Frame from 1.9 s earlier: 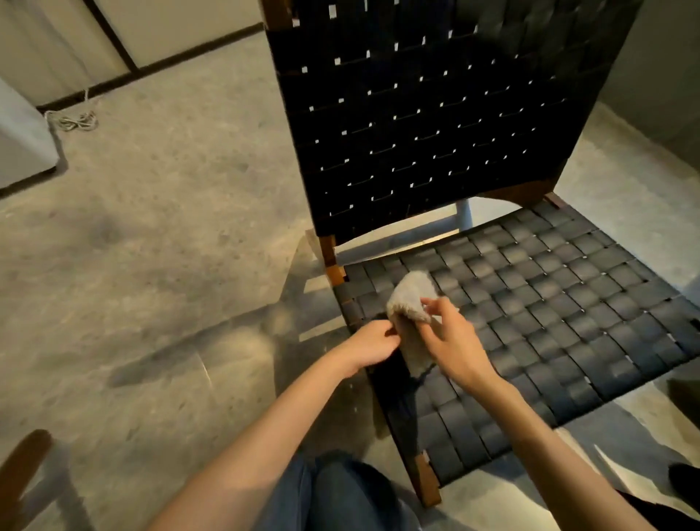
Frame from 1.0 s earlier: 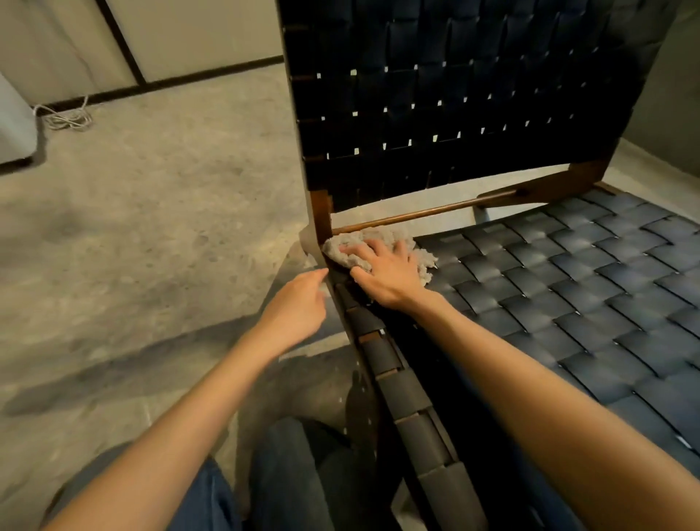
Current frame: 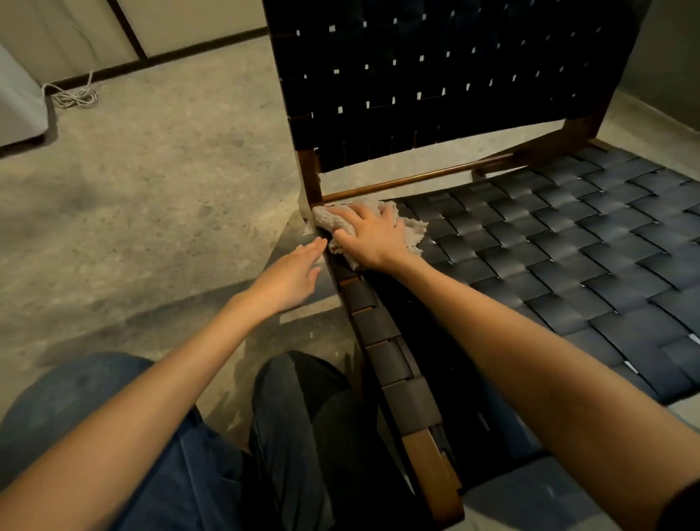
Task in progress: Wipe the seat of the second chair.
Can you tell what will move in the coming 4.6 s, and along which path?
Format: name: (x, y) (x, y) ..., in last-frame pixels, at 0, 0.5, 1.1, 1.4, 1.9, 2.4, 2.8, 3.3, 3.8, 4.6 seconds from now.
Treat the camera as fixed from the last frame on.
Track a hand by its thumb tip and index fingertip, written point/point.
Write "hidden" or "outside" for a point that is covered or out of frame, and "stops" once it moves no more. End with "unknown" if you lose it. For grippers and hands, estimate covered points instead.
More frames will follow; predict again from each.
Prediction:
gray cleaning cloth: (370, 228) (451, 350) (443, 259) (408, 220) (445, 237) (586, 345) (536, 278) (471, 208) (519, 238) (582, 244)
left hand: (319, 265)/(324, 235) (368, 254)/(365, 232) (362, 243)/(357, 223) (369, 243)/(362, 222) (373, 243)/(369, 223) (450, 263)/(444, 238) (446, 259)/(437, 236) (434, 251)/(429, 226) (438, 252)/(433, 231) (491, 244)/(480, 222)
right hand: (336, 232)/(331, 206) (416, 380)/(387, 330) (401, 261)/(395, 231) (374, 219)/(370, 198) (411, 240)/(406, 214) (526, 335)/(522, 296) (484, 268)/(486, 239) (436, 204)/(437, 184) (482, 238)/(480, 214) (530, 237)/(535, 211)

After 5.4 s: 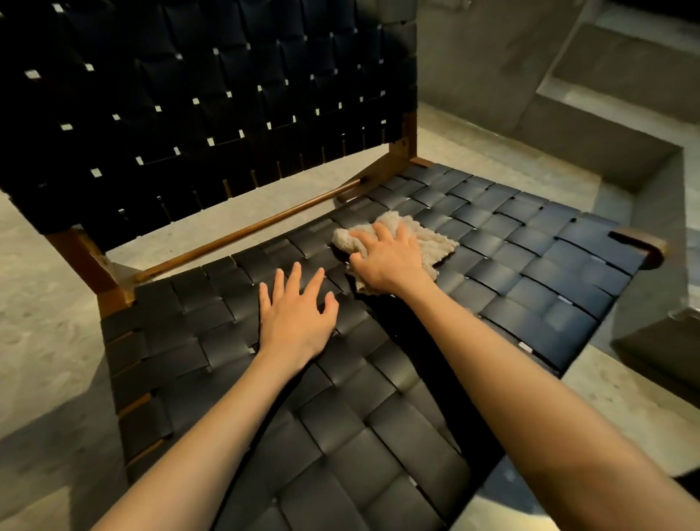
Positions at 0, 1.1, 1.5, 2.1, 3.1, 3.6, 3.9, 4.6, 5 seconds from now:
gray cleaning cloth: (394, 246) (399, 209) (408, 187) (542, 219) (530, 240) (486, 238) (420, 238) (400, 190) (336, 226)
left hand: (330, 290)/(320, 262) (380, 272)/(369, 247) (380, 274)/(369, 246) (381, 273)/(370, 249) (350, 310)/(346, 283) (343, 307)/(332, 278) (334, 299)/(321, 272) (312, 288)/(303, 258) (288, 292)/(275, 266)
right hand: (355, 251)/(354, 228) (366, 216)/(362, 196) (371, 188)/(380, 175) (496, 217)/(506, 196) (481, 243)/(484, 221) (443, 244)/(445, 218) (386, 240)/(378, 228) (366, 193)/(366, 179) (305, 228)/(298, 215)

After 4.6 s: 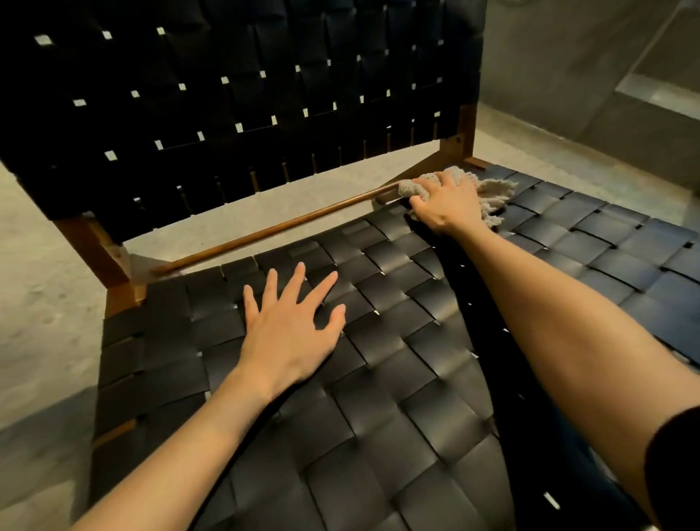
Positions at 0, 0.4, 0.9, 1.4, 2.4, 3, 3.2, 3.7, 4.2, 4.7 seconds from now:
gray cleaning cloth: (455, 193) (376, 231) (190, 325) (266, 353) (307, 519) (267, 380) (254, 332) (238, 329) hidden hidden
left hand: (341, 304)/(335, 265) (313, 306)/(301, 272) (133, 429)/(120, 364) (118, 473)/(111, 402) (79, 514)/(118, 434) (141, 389)/(155, 348) (148, 354)/(162, 319) (112, 327)/(147, 303) unknown
right hand: (414, 195)/(415, 179) (340, 230)/(333, 215) (132, 338)/(124, 306) (214, 359)/(209, 327) outside/(219, 467) (193, 404)/(202, 352) (187, 345)/(198, 304) (195, 348)/(197, 304) unknown

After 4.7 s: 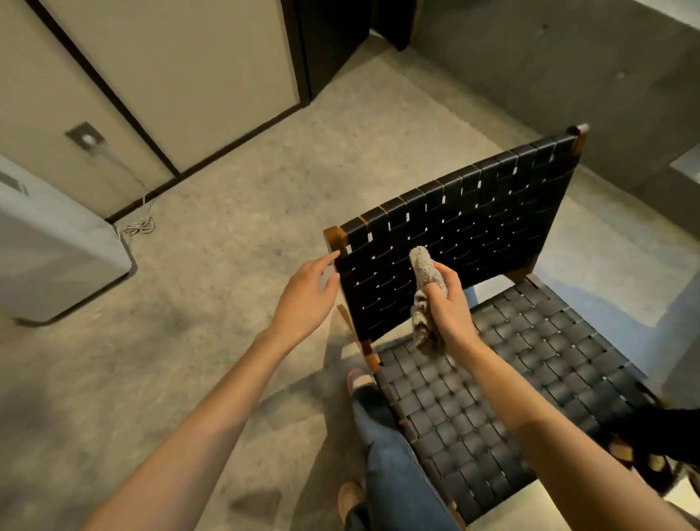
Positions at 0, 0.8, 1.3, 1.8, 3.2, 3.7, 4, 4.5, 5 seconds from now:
gray cleaning cloth: (425, 298) (365, 226) (377, 217) (464, 174) (514, 154) (378, 210) (347, 226) (335, 235) (375, 254)
left hand: (336, 269)/(338, 246) (337, 246)/(327, 231) (341, 228)/(336, 214) (417, 186)/(418, 176) (454, 176)/(463, 161) (329, 212)/(333, 206) (284, 243)/(290, 234) (285, 263)/(289, 248) (320, 274)/(318, 248)
right hand: (426, 282)/(429, 260) (351, 228)/(350, 221) (364, 230)/(355, 210) (453, 176)/(450, 167) (503, 150)/(503, 144) (360, 201)/(350, 205) (319, 239)/(314, 227) (327, 256)/(317, 229) (367, 273)/(364, 246)

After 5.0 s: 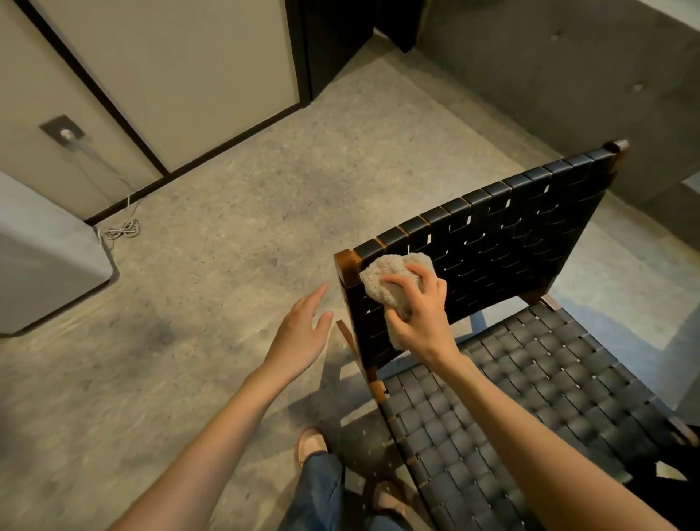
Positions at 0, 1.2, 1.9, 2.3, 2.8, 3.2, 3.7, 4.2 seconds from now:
gray cleaning cloth: (396, 285) (383, 343) (399, 298) (410, 326) (413, 282) (426, 326) (434, 261) (444, 316)
left hand: (332, 307)/(329, 275) (365, 327)/(344, 308) (372, 313)/(364, 295) (376, 315)/(368, 299) (380, 304)/(383, 287) (389, 309)/(401, 291) (405, 301)/(410, 281) (410, 308)/(414, 288)
right hand: (387, 307)/(384, 274) (371, 351)/(376, 346) (386, 300)/(386, 288) (395, 327)/(398, 319) (401, 288)/(402, 271) (410, 329)/(414, 322) (420, 265)/(423, 249) (428, 315)/(437, 306)

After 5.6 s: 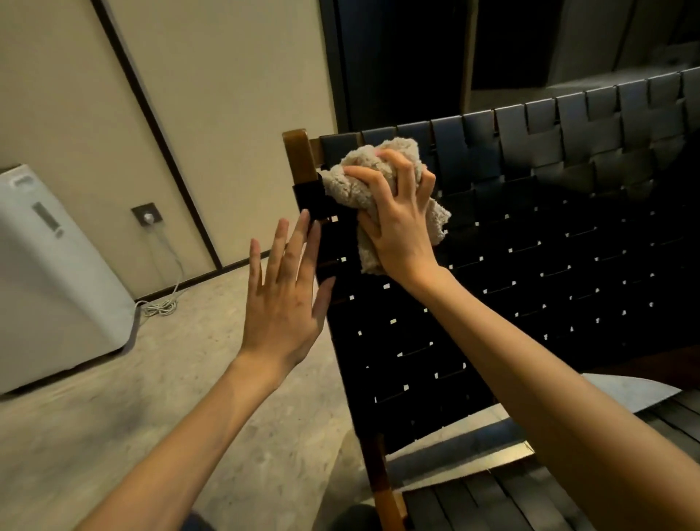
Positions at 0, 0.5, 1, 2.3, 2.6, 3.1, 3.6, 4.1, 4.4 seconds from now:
gray cleaning cloth: (383, 197) (420, 386) (524, 354) (513, 272) (421, 270) (414, 216) (420, 168) (319, 170) (340, 208)
left hand: (335, 274)/(312, 221) (357, 352)/(352, 300) (403, 370)/(423, 330) (373, 307)/(375, 257) (371, 299)/(355, 242) (384, 267)/(366, 204) (370, 249)/(344, 187) (320, 263)/(290, 208) (296, 282)/(270, 230)
right hand: (359, 204)/(351, 167) (405, 425)/(389, 395) (505, 347)/(532, 327) (511, 260)/(529, 236) (404, 271)/(403, 237) (394, 215)/(398, 174) (406, 158)/(413, 114) (305, 159)/(294, 117) (323, 212)/(308, 183)

